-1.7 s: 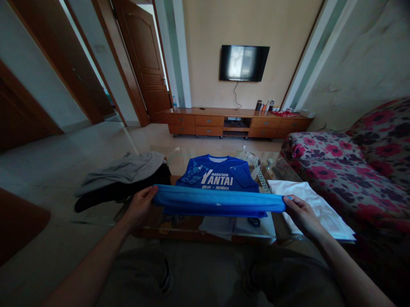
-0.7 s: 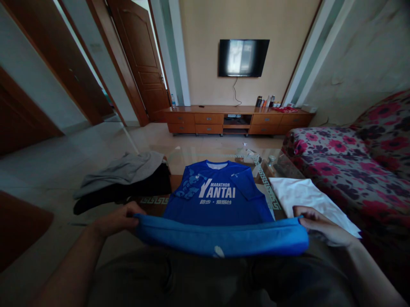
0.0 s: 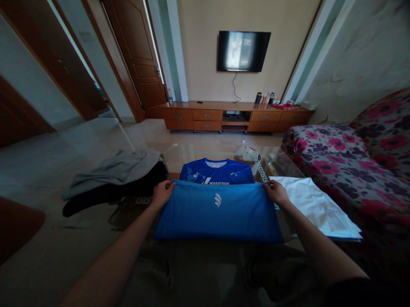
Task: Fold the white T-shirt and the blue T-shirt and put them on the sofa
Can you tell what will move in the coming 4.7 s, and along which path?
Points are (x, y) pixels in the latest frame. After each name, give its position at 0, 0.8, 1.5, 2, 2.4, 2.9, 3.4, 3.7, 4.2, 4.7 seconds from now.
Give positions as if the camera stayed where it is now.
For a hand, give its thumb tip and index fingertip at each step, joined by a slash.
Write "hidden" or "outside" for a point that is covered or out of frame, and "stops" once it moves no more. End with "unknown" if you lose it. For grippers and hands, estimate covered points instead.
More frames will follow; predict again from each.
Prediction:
blue T-shirt: (218, 203) (219, 202) (220, 194) (221, 193) (220, 192) (220, 195) stops
left hand: (175, 184)/(173, 188) (194, 196)/(190, 186) (194, 191)/(192, 181) (215, 213)/(216, 198) (213, 216)/(215, 199) (205, 215)/(201, 197) (187, 213)/(176, 199) (186, 202)/(178, 189) (176, 191)/(170, 186) (178, 186)/(177, 186)
right hand: (264, 185)/(265, 185) (247, 199)/(249, 188) (244, 195)/(248, 186) (214, 207)/(217, 194) (211, 210)/(213, 197) (226, 213)/(228, 198) (253, 213)/(256, 198) (255, 200)/(258, 191) (255, 197)/(260, 187) (261, 192)/(269, 185)

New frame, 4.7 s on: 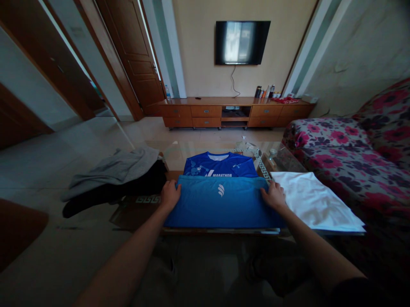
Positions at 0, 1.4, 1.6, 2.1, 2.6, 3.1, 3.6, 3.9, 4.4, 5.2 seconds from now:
left hand: (178, 184)/(177, 184) (177, 185)/(178, 177) (173, 186)/(180, 183) (174, 185)/(179, 179) (185, 185)/(184, 176) (193, 193)/(189, 180) (200, 197)/(199, 183) (198, 195)/(198, 183) (190, 167)/(187, 161) (192, 161)/(189, 153)
right hand: (263, 188)/(270, 181) (264, 188)/(262, 181) (265, 187)/(263, 179) (262, 190)/(263, 180) (259, 188)/(260, 178) (253, 193)/(256, 181) (247, 199)/(247, 185) (248, 198)/(249, 185) (253, 166)/(256, 162) (247, 160)/(248, 158)

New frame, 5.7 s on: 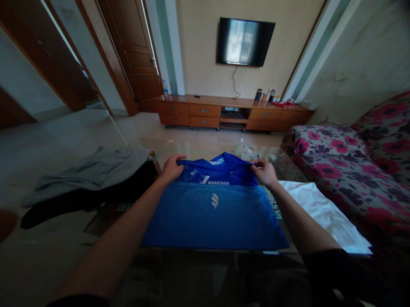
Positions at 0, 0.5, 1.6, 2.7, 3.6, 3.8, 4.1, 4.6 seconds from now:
blue T-shirt: (216, 206) (217, 219) stops
left hand: (182, 167)/(185, 157) (167, 216)/(179, 208) (184, 237)/(189, 235) (161, 217)/(171, 220) (203, 222)/(203, 198) (205, 212)/(204, 193) (213, 197)/(214, 184) (215, 199)/(211, 183)
right hand: (253, 166)/(251, 164) (268, 222)/(261, 210) (252, 242)/(247, 238) (274, 217)/(270, 219) (236, 222)/(238, 199) (234, 214)/(238, 195) (215, 194)/(220, 181) (215, 196)/(220, 184)

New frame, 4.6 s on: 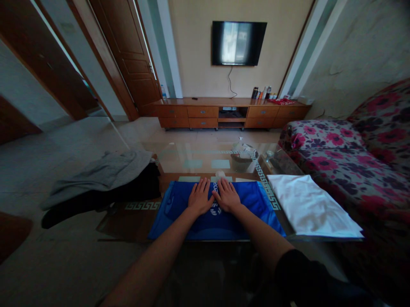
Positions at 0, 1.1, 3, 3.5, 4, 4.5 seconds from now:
blue T-shirt: (217, 212) (217, 211) (216, 211) (217, 211) (232, 215) (236, 211)
left hand: (214, 194)/(210, 180) (189, 192)/(182, 179) (175, 203)/(170, 201) (173, 199)/(172, 198) (202, 196)/(201, 182) (231, 226)/(231, 224)
right hand: (214, 192)/(218, 181) (247, 191)/(255, 180) (253, 194)/(258, 185) (253, 194)/(258, 184) (214, 190)/(212, 190) (214, 190)/(212, 190)

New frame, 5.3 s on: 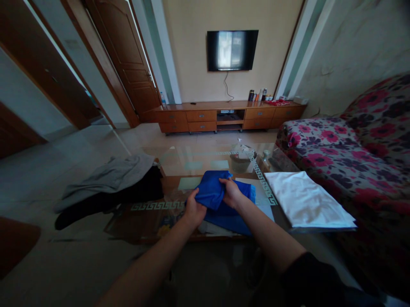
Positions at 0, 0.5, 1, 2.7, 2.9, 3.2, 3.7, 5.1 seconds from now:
blue T-shirt: (225, 200) (224, 202) (225, 201) (231, 204) (231, 204) (231, 202) (228, 202) (219, 186)
left hand: (200, 188)/(204, 185) (217, 199)/(217, 196) (225, 206)/(229, 206) (219, 204)/(221, 205) (219, 204)/(221, 205) (212, 197)/(212, 196) (207, 193)/(208, 183) (198, 202)/(203, 199)
right hand: (220, 180)/(220, 176) (226, 180)/(226, 179) (236, 181)/(237, 182) (246, 189)/(249, 185) (243, 187)/(246, 186) (239, 181)/(242, 180) (242, 184)/(240, 177) (241, 199)/(239, 194)

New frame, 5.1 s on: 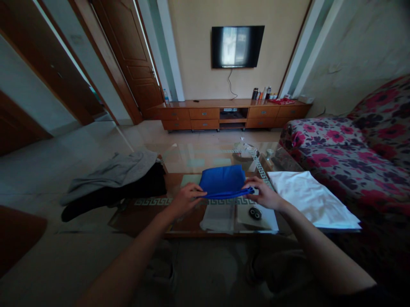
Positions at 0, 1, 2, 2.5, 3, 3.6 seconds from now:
blue T-shirt: (223, 183) (226, 199) (227, 202) (229, 203) (228, 208) (227, 212)
left hand: (202, 199)/(207, 196) (231, 222)/(231, 203) (233, 230)/(236, 226) (235, 238)/(247, 227) (238, 248)/(250, 234) (233, 268)/(240, 261)
right hand: (245, 197)/(242, 192) (230, 209)/(228, 194) (260, 225)/(256, 226) (247, 202)/(253, 201) (243, 197)/(248, 197) (245, 206)/(239, 200)

